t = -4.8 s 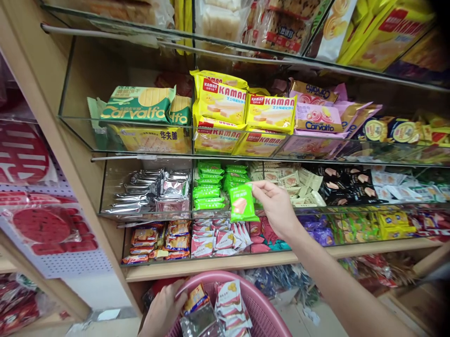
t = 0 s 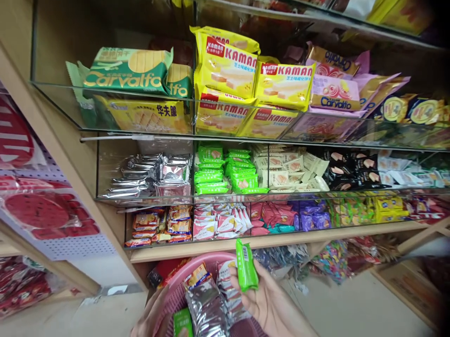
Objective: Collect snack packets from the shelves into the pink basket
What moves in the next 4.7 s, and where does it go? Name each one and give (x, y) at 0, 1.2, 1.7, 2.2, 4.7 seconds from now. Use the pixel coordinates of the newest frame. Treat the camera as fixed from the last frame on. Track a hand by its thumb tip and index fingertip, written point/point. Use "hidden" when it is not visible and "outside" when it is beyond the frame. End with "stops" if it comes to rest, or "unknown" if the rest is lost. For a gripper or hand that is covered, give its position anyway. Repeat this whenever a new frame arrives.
small green snack packet: (246, 265) (232, 303) (177, 335) (184, 322) hidden
right hand: (249, 259)/(234, 264) (234, 306)/(232, 284) outside/(181, 314) outside/(170, 318) (246, 160)/(237, 158)

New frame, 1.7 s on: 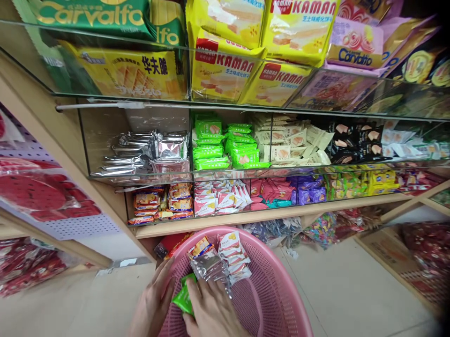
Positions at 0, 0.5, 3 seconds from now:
small green snack packet: (185, 295) (190, 284) hidden
right hand: (191, 313)/(187, 279) (181, 302)/(177, 282) (246, 133)/(237, 133)

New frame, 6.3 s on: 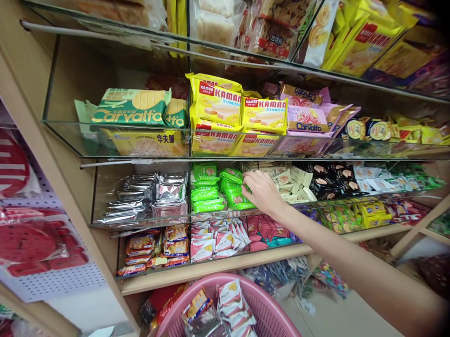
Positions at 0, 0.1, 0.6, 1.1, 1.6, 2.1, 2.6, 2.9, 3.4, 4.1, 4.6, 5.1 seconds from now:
small green snack packet: hidden hidden (235, 175) (236, 225) outside outside outside outside outside outside outside outside
right hand: (243, 185)/(245, 187) (240, 186)/(244, 186) (233, 179)/(239, 166) (244, 236)/(240, 212) outside outside outside outside outside outside outside outside

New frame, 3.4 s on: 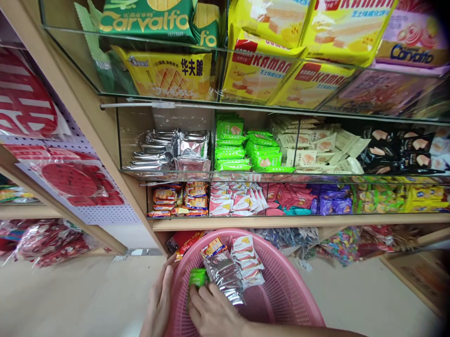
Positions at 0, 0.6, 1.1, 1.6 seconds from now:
small green snack packet: (198, 280) (198, 285) (203, 282) (205, 292)
left hand: (170, 268)/(176, 257) (189, 282)/(192, 258) (189, 297)/(206, 270) (201, 302)/(207, 269)
right hand: (190, 318)/(191, 302) (197, 314)/(196, 294) (202, 314)/(201, 298) (211, 283)/(208, 272)

